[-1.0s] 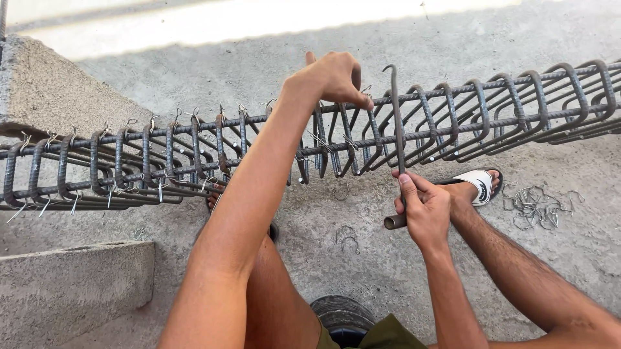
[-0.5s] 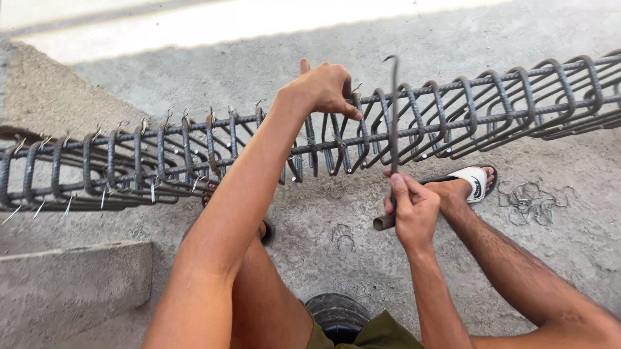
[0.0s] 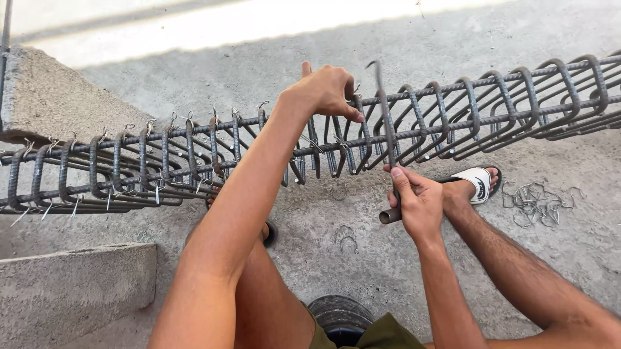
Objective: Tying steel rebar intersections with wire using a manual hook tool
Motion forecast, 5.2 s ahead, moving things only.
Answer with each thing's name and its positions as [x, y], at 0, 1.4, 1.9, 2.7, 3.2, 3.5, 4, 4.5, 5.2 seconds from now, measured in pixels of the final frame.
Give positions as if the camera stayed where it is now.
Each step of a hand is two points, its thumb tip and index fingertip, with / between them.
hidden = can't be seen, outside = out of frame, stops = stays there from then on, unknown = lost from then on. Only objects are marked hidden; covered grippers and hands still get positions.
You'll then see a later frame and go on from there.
steel rebar tying hook tool: [390, 142] hidden hidden [585, 234] [381, 169] [358, 172] [371, 168] [366, 173] [380, 171]
black plastic bucket: [341, 319] [343, 303] [345, 305] [347, 321] stops
left hand: [364, 119]/[347, 106] [321, 311]/[320, 315] [332, 288]/[323, 303] [338, 186]/[325, 205] [327, 179]/[322, 187] [331, 183]/[328, 194] [334, 183]/[330, 194] [335, 191]/[317, 183] [332, 251]/[328, 243]

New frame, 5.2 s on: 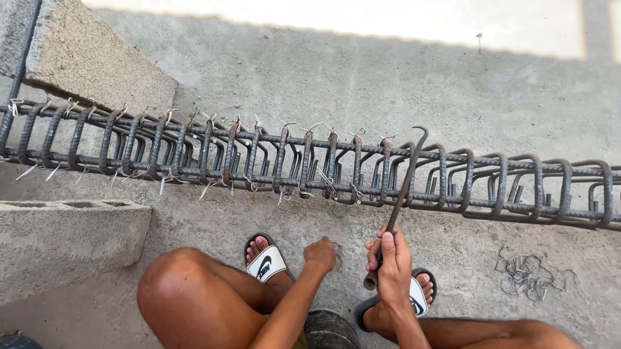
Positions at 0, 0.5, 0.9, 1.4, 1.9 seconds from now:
steel rebar tying hook tool: [398, 206] [402, 201] [401, 200] [412, 198] [456, 157]
bent tie wire piece: [336, 252] [335, 251] [336, 253] [357, 262] [366, 170]
left hand: [325, 255]/[323, 247] [325, 247]/[325, 240] [323, 253]/[324, 255] [358, 267]/[344, 271] [370, 154]/[362, 178]
right hand: [388, 235]/[377, 235] [391, 232]/[382, 233] [391, 232]/[382, 234] [403, 232]/[393, 232] [455, 187]/[457, 167]

